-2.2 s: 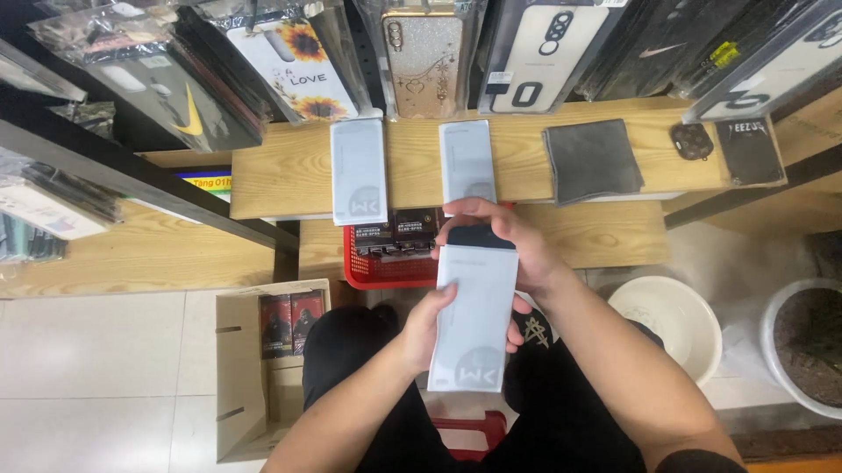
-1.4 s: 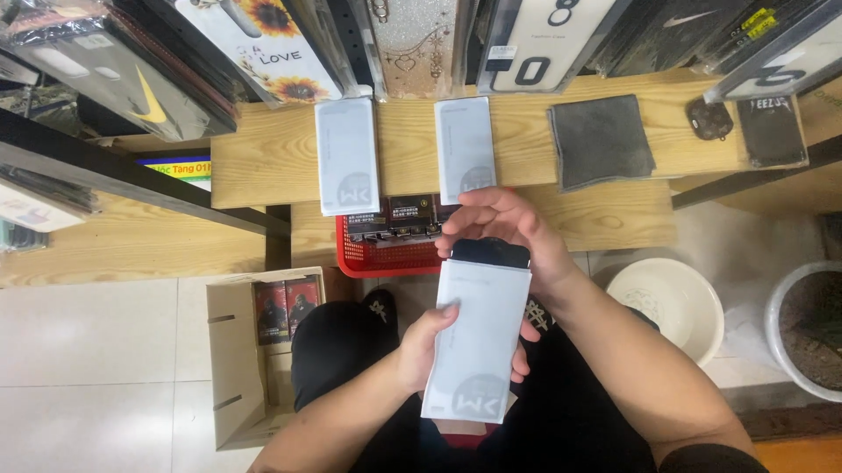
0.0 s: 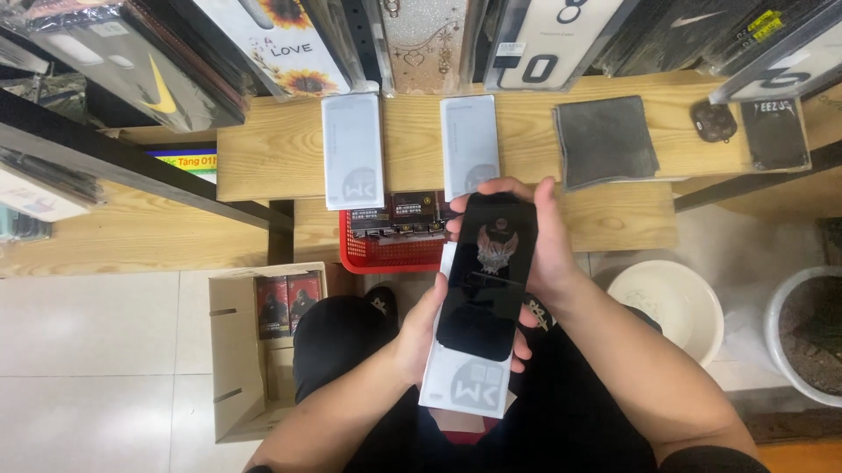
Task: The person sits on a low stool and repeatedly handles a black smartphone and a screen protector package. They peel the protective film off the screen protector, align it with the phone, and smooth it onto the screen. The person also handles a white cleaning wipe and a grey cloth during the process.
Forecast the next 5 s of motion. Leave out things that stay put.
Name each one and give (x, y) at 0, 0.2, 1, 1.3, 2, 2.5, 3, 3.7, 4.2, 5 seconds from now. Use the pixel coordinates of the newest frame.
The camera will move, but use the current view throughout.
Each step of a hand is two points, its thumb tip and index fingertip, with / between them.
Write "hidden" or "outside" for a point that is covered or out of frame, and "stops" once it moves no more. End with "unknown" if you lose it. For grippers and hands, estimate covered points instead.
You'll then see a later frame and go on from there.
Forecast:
white paper sleeve: (463, 376) (440, 386) (410, 244) (390, 232) (361, 226) (408, 244) (366, 225) (415, 247) (359, 223) (423, 253)
black glass screen protector: (487, 276) (470, 304) (453, 300) (435, 294) (408, 280) (446, 306) (412, 278) (444, 308) (406, 274) (440, 309)
left hand: (434, 269)/(524, 302) (423, 258)/(511, 294) (407, 246)/(484, 253) (386, 236)/(455, 232) (360, 236)/(432, 230) (410, 255)/(480, 270) (367, 232)/(438, 236) (417, 254)/(479, 268) (358, 233)/(428, 232) (417, 262)/(473, 237)
right hand: (555, 178)/(484, 190) (519, 202)/(462, 211) (475, 283)/(454, 214) (451, 326)/(421, 262) (438, 390)/(393, 339) (483, 288)/(450, 229) (434, 419)/(383, 365) (483, 291)/(447, 236) (427, 417)/(379, 363) (459, 328)/(428, 264)

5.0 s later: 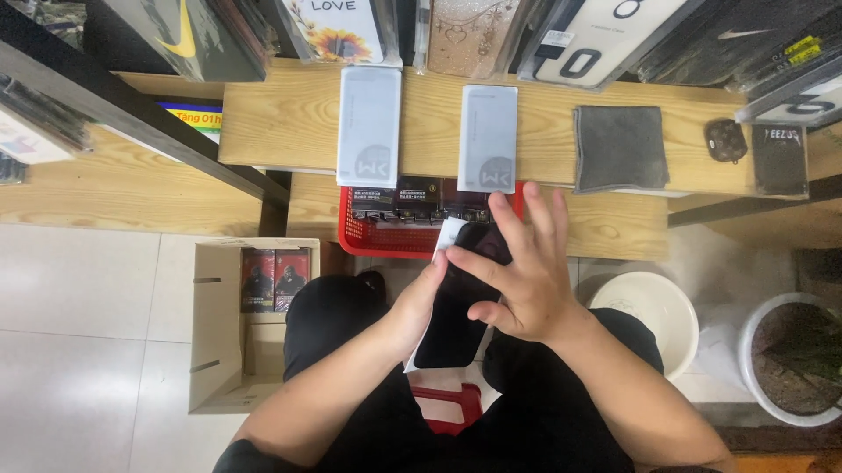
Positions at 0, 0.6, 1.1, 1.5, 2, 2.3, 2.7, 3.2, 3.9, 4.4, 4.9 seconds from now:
white paper sleeve: (445, 239) (437, 237) (417, 233) (410, 223) (380, 273) (373, 280) (385, 289) (400, 302) (390, 306) (410, 298) (447, 267)
black glass screen protector: (457, 298) (464, 292) (458, 282) (454, 282) (412, 251) (403, 247) (415, 248) (425, 256) (422, 255) (431, 261) (475, 307)
left hand: (443, 247)/(494, 228) (435, 247)/(494, 248) (422, 245)/(481, 244) (417, 232)/(461, 238) (372, 199)/(445, 204) (358, 205)/(428, 197) (361, 210)/(435, 192) (371, 217)/(404, 177) (364, 213)/(399, 179) (386, 220)/(409, 179) (448, 272)/(471, 197)
right hand: (474, 319)/(448, 251) (490, 283)/(480, 211) (493, 259)/(494, 192) (500, 289)/(489, 201) (490, 376)/(445, 288) (498, 399)/(446, 315) (491, 413)/(434, 339) (487, 411)/(435, 341) (500, 394)/(453, 324) (489, 411)/(437, 349) (499, 353)/(454, 287)

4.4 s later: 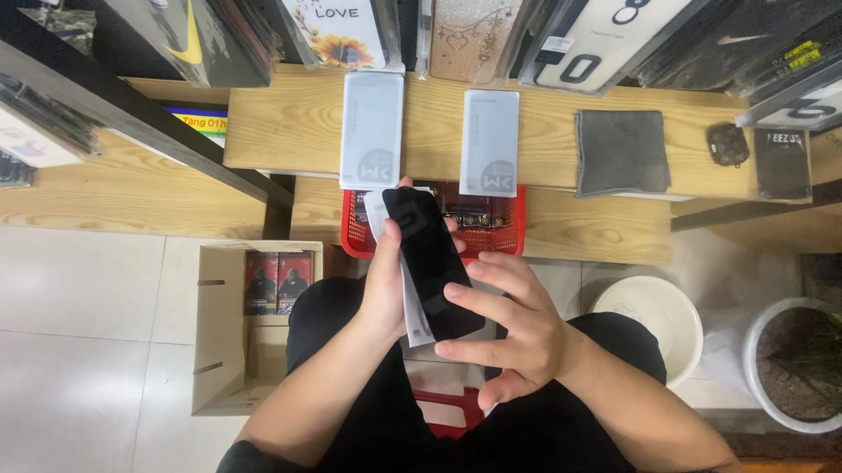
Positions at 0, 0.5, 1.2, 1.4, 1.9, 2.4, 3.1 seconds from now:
white paper sleeve: (410, 300) (447, 269) (460, 261) (449, 250) (444, 262) (450, 262) (452, 263)
black glass screen protector: (432, 263) (474, 309) (481, 271) (502, 272) (548, 257) (545, 254) (539, 251)
left hand: (386, 223)/(409, 182) (447, 274)/(471, 200) (503, 293)/(461, 206) (467, 265)/(449, 200) (440, 249)/(453, 216) (445, 249)/(457, 217) (447, 249)/(459, 216)
right hand: (488, 412)/(437, 351) (498, 354)/(454, 289) (483, 265)/(480, 199) (536, 231)/(477, 223) (628, 214)/(514, 220) (619, 217)/(506, 215) (610, 197)/(497, 214)

